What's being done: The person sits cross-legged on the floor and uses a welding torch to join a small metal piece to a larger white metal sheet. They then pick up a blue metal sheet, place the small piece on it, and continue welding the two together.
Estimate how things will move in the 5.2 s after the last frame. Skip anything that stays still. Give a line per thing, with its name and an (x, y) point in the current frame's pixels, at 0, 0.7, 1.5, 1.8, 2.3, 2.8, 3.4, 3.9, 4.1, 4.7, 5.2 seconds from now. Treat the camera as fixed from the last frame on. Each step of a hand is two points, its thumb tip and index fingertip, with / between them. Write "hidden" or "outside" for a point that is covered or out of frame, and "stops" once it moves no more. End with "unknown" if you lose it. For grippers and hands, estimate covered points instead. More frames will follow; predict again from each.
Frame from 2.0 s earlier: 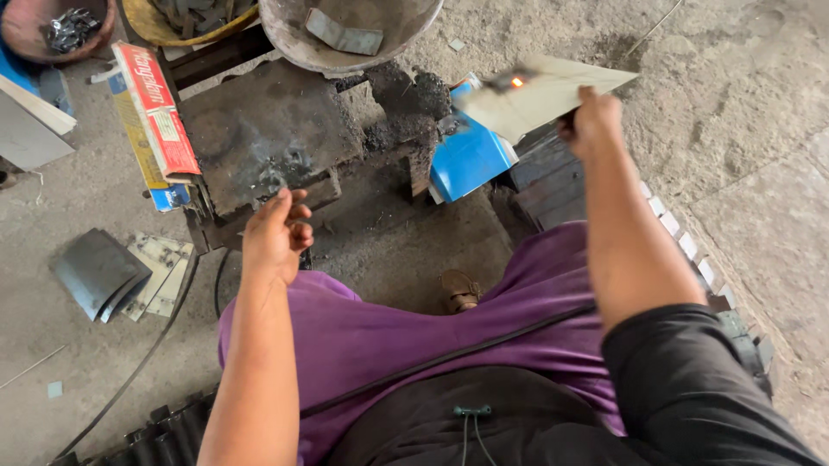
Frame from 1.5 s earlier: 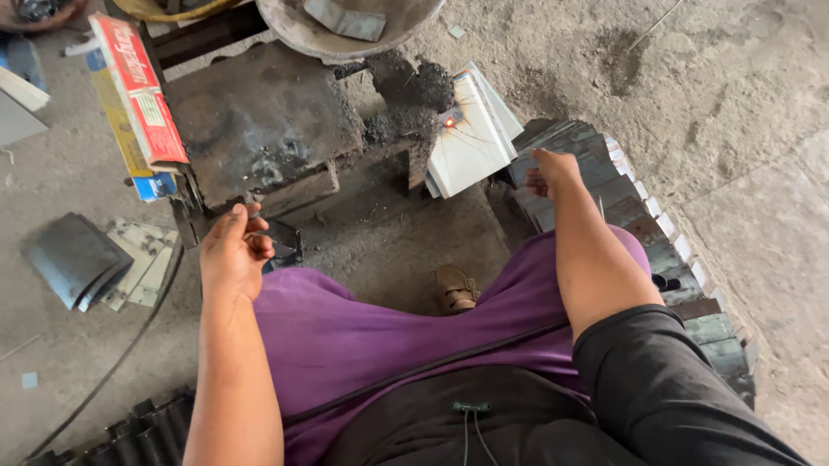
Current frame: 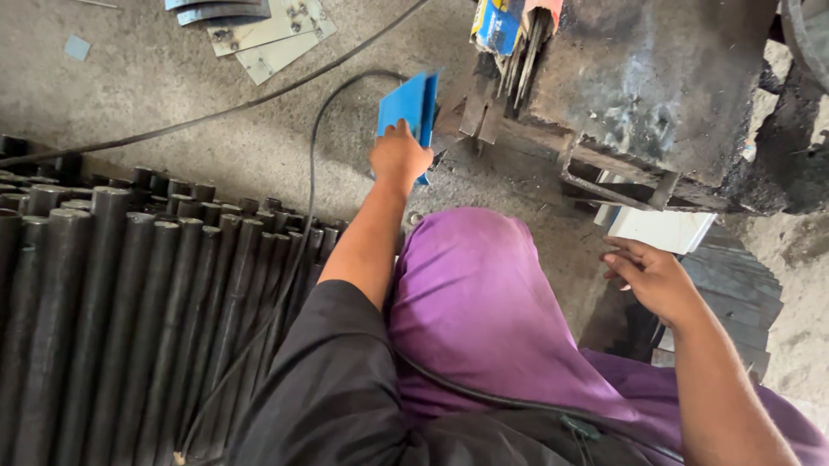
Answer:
blue metal sheet: (403, 111) (325, 125) (749, 112) (695, 65) (716, 51) (748, 27) (787, 46) (806, 158) stops
small flat metal strip: hidden hidden hidden hidden hidden hidden outside (826, 261) (795, 267) (626, 147) (621, 144)
left hand: (423, 150)/(401, 128) (305, 161)/(288, 163) (623, 129)/(672, 124) (573, 122)/(619, 115) (580, 149)/(618, 122) (614, 154)/(626, 119) (645, 157)/(652, 124) (726, 257)/(755, 231) (687, 268)/(687, 266) (607, 169)/(605, 156) (605, 167)/(601, 155)
right hand: (610, 261)/(606, 243) (665, 289)/(662, 263) (781, 324)/(787, 286) outside outside (801, 51)/outside outside outside outside (799, 416)/(817, 403) (739, 408)/(714, 402)

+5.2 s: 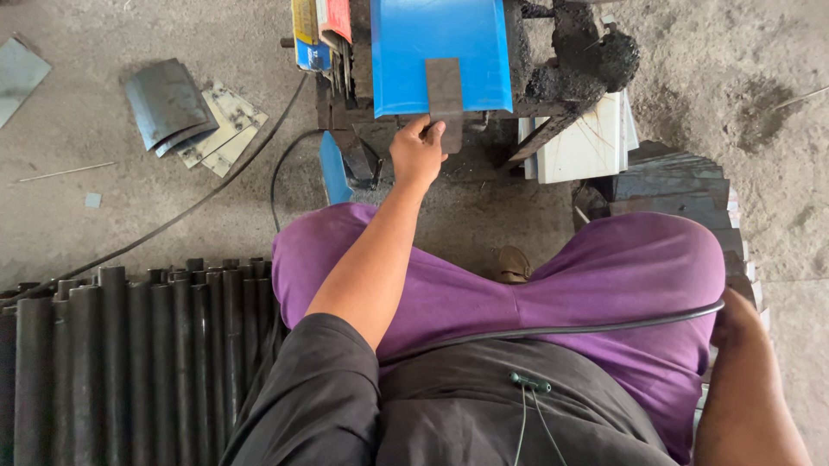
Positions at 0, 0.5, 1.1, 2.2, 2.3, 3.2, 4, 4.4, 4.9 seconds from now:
welding torch (electrode holder with cable): hidden hidden (674, 115) (554, 139) (549, 144) (542, 143) (548, 137) (547, 138) (540, 136)
left hand: (442, 123)/(439, 118) (440, 124)/(432, 122) (441, 124)/(435, 119) (444, 125)/(437, 116) (444, 124)/(437, 117) (443, 123)/(427, 123) (442, 124)/(426, 125) (443, 125)/(424, 142) (442, 126)/(424, 146)
right hand: (703, 277)/(687, 285) (823, 188)/(817, 182) (608, 142)/(703, 101) (519, 176)/(575, 116) (514, 179)/(569, 119) (510, 180)/(557, 118) (514, 174)/(564, 114) (515, 176)/(566, 115) (514, 175)/(554, 117)

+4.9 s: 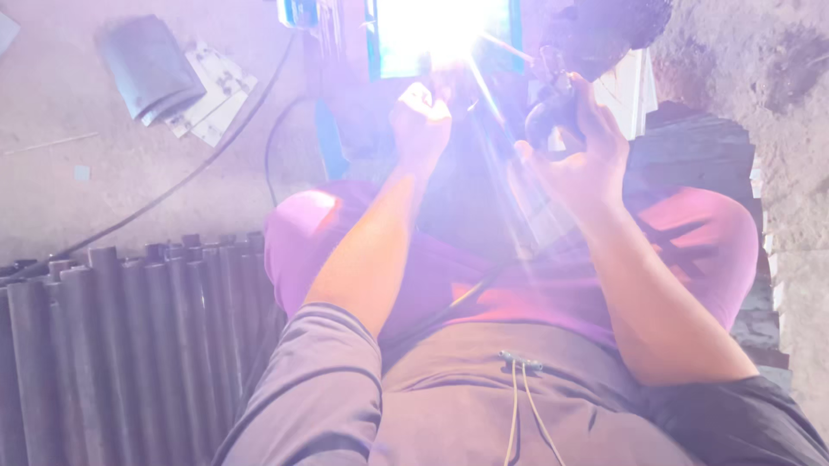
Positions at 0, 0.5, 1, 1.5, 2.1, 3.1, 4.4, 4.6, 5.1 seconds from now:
small flat metal strip: (448, 62) (452, 60) (450, 59) (461, 58) stops
welding torch (electrode holder with cable): (557, 101) (538, 115) (597, 81) (600, 79) stops
right hand: (526, 145)/(574, 78) (520, 155)/(551, 90) (545, 123)/(600, 67) (554, 118)/(585, 68) (561, 106)/(601, 56) (569, 101)/(608, 50) (580, 98)/(605, 51) (579, 101)/(603, 51) (572, 93)/(602, 54)

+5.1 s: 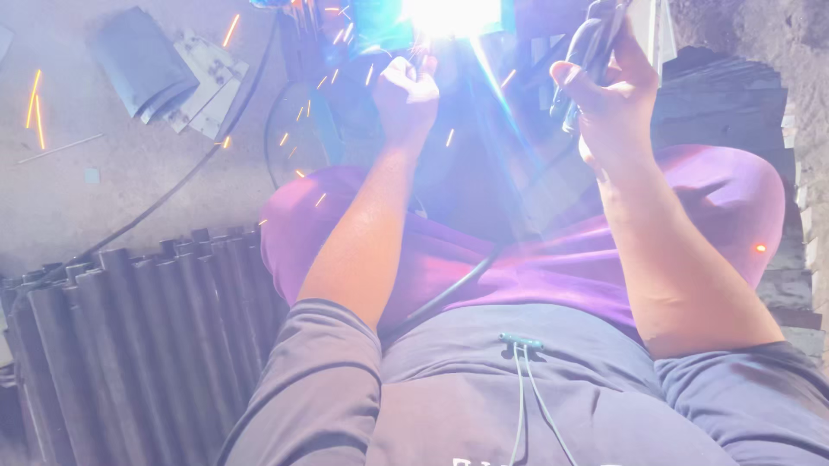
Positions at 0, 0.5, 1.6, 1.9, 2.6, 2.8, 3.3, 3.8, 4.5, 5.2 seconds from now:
small flat metal strip: (437, 41) (439, 36) (460, 48) stops
welding torch (electrode holder with cable): (593, 47) (630, 50) (389, 153) (391, 148) (389, 144) (395, 138) (397, 134) (398, 125) (394, 120) (396, 119)
left hand: (431, 62)/(412, 90) (439, 62)/(418, 89) (461, 106)/(457, 128) (482, 102)/(474, 100) (482, 100)/(475, 88) (478, 93)/(471, 83) (474, 78)/(466, 64) (478, 82)/(469, 64) (477, 80)/(464, 57) (483, 82)/(466, 54)
right hand: (560, 65)/(591, 19) (611, 80)/outside (414, 190)/(402, 150) (417, 188)/(404, 146) (412, 183)/(404, 141) (414, 180)/(413, 133) (407, 175)/(401, 129) (415, 165)/(410, 122) (409, 161)/(410, 116) (410, 163)/(402, 127)

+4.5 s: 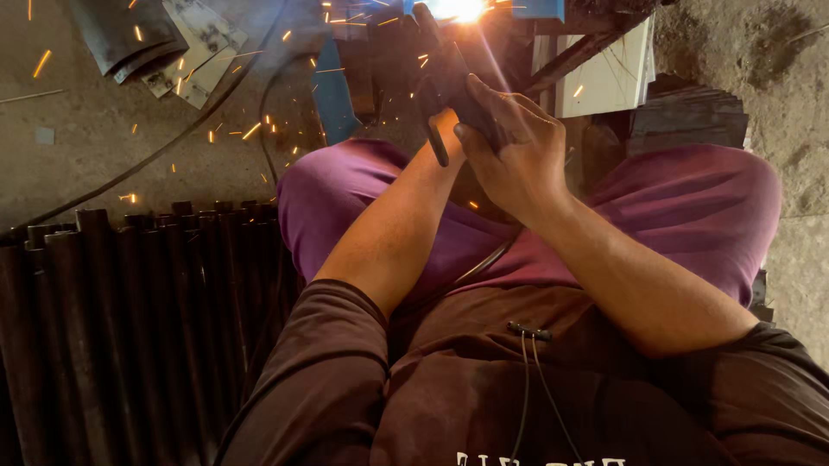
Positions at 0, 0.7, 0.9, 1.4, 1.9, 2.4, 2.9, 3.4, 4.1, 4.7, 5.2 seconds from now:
welding torch (electrode holder with cable): (453, 80) (452, 81) (451, 79) (448, 75) (640, 40) (678, 67) (655, 64) (666, 64) (648, 63) (655, 58) (664, 59)
left hand: (511, 61)/(497, 38) (519, 63)/(501, 34) (520, 65)/(500, 35) (524, 66)/(501, 32) (516, 142)/(499, 95) (507, 148)/(495, 77) (500, 143)/(487, 73) (501, 143)/(485, 85) (508, 155)/(490, 119) (499, 150)/(486, 147) (510, 157)/(489, 146)
right hand: (461, 126)/(472, 77) (458, 129)/(458, 89) (459, 130)/(458, 107) (456, 123)/(465, 69) (644, 50)/(659, 11) (634, 95)/(708, 36) (612, 97)/(684, 36) (627, 91)/(647, 56) (611, 91)/(670, 33) (620, 83)/(650, 42) (632, 82)/(648, 47)

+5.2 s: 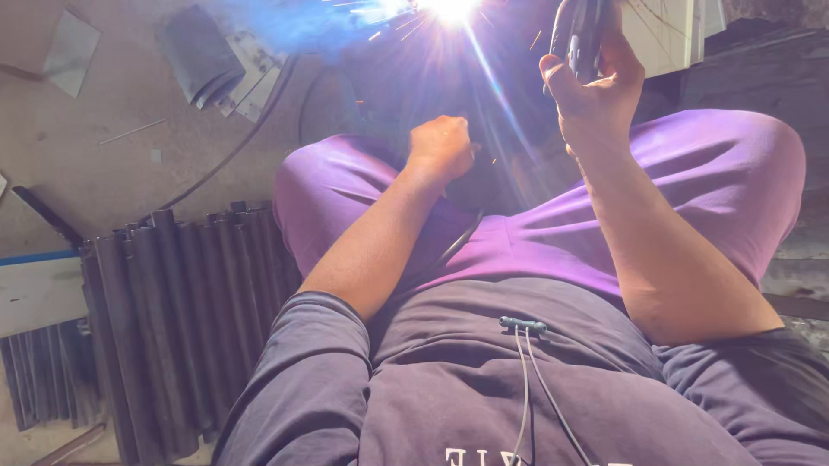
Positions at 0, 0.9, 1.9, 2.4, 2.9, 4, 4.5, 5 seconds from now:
welding torch (electrode holder with cable): (583, 35) (590, 34) (581, 38) (592, 34) (516, 76) (611, 52) (609, 44) (502, 57)
left hand: (477, 149)/(458, 140) (480, 148)/(459, 128) (481, 148)/(460, 130) (521, 144)/(504, 116) (577, 222)/(583, 190) (552, 217)/(557, 181) (522, 183)/(518, 162) (513, 132)/(486, 89)
right hand: (553, 64)/(564, 25) (564, 52)/outside (556, 60)/(584, 3) (566, 59)/outside (505, 118)/(532, 52) (617, 76)/(630, 7) (616, 66)/(620, 5) (506, 101)/(520, 35)

